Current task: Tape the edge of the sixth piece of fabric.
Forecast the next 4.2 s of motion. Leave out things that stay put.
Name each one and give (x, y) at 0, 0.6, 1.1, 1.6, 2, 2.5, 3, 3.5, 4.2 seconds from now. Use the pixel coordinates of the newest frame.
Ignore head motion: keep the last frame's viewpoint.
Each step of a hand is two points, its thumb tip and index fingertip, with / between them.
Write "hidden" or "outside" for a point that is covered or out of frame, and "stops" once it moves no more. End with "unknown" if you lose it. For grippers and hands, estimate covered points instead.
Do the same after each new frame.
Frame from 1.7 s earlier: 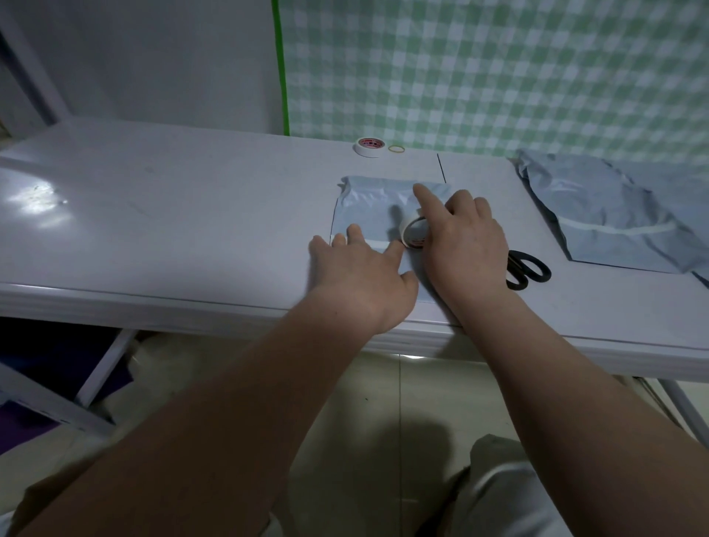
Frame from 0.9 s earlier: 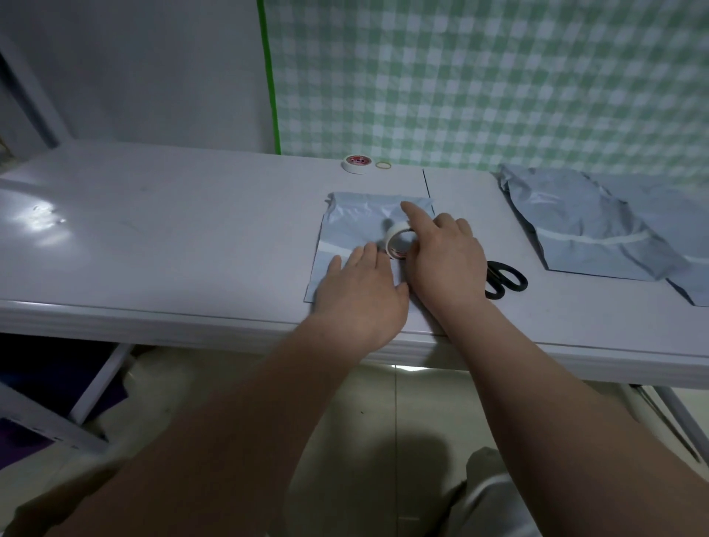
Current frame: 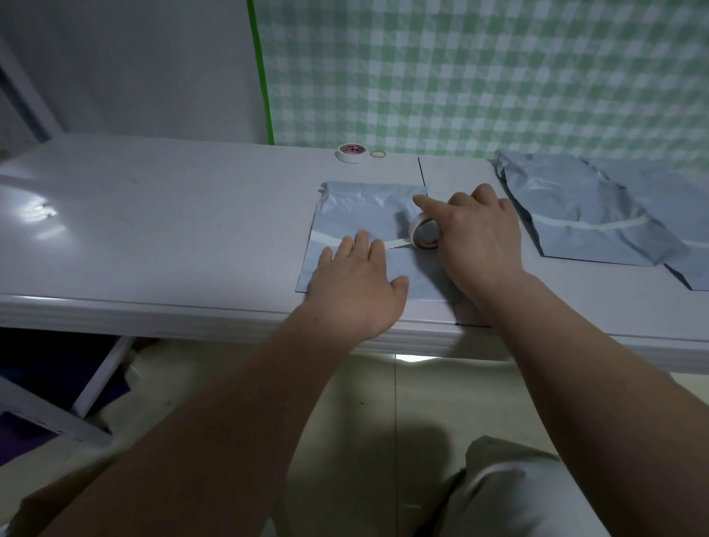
white tape roll: (425, 231) (417, 233) (414, 232) (408, 231) (406, 232) (427, 234) (426, 237) (427, 236) (443, 240)
left hand: (400, 269)/(376, 231) (405, 269)/(403, 237) (391, 271)/(375, 235) (386, 265)/(374, 231) (397, 270)/(384, 235) (396, 270)/(385, 234) (395, 269)/(403, 239) (412, 264)/(405, 249) (418, 277)/(407, 237)
right hand: (449, 220)/(426, 198) (435, 226)/(417, 185) (435, 233)/(419, 190) (419, 233)/(417, 217) (428, 231)/(417, 222) (450, 220)/(439, 213) (450, 228)/(432, 215) (444, 233)/(434, 204) (470, 233)/(445, 202)

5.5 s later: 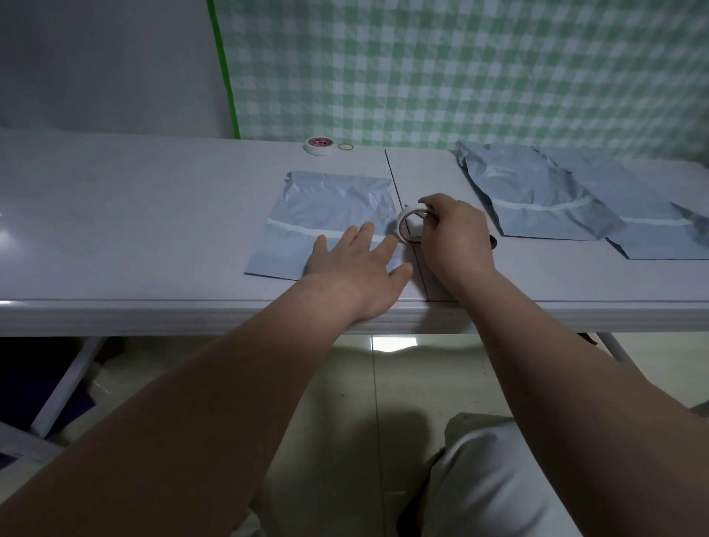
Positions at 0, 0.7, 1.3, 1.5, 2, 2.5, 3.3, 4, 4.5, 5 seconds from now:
white tape roll: (414, 224) (386, 214) (376, 211) (377, 212) (376, 213) (374, 213) (369, 214) (370, 214) (367, 214) (346, 178)
black-handled scissors: (492, 241) (447, 228) (448, 220) (441, 231) (428, 260) (420, 250) (409, 252) (407, 253) (417, 252) (440, 231)
left hand: (407, 260)/(392, 231) (377, 215)/(381, 216) (365, 219)/(369, 211) (366, 222)/(370, 214) (366, 224)/(371, 216) (363, 223)/(370, 217) (360, 225)/(371, 219) (361, 226)/(372, 219) (356, 224)/(369, 214) (342, 176)/(347, 181)
right hand: (438, 214)/(425, 196) (468, 225)/(464, 226) (448, 237)/(476, 254) (434, 228)/(446, 255) (441, 238)/(447, 293) (426, 228)/(428, 277) (410, 230)/(407, 263) (407, 232)/(409, 263) (418, 229)/(427, 262) (436, 244)/(456, 258)

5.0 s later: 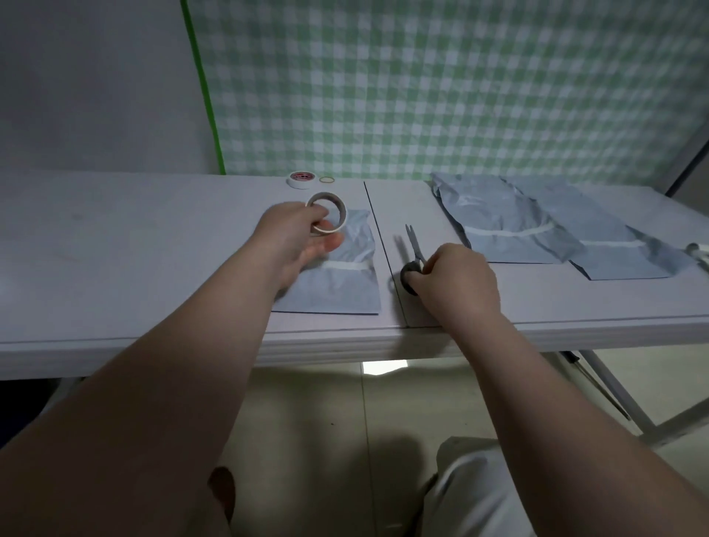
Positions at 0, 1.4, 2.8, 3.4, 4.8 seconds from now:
light blue-gray fabric piece: (321, 264) (321, 264) (305, 248) (471, 217) (500, 236)
white tape roll: (326, 213) (199, 256) stops
left hand: (323, 211)/(327, 216) (299, 272)/(306, 251) (286, 256)/(289, 249) (452, 216)/(466, 193) (477, 227)/(465, 222)
right hand: (413, 272)/(431, 285) (329, 279)/(333, 271) (363, 244)/(366, 227) (494, 191)/(481, 188) (544, 215)/(535, 212)

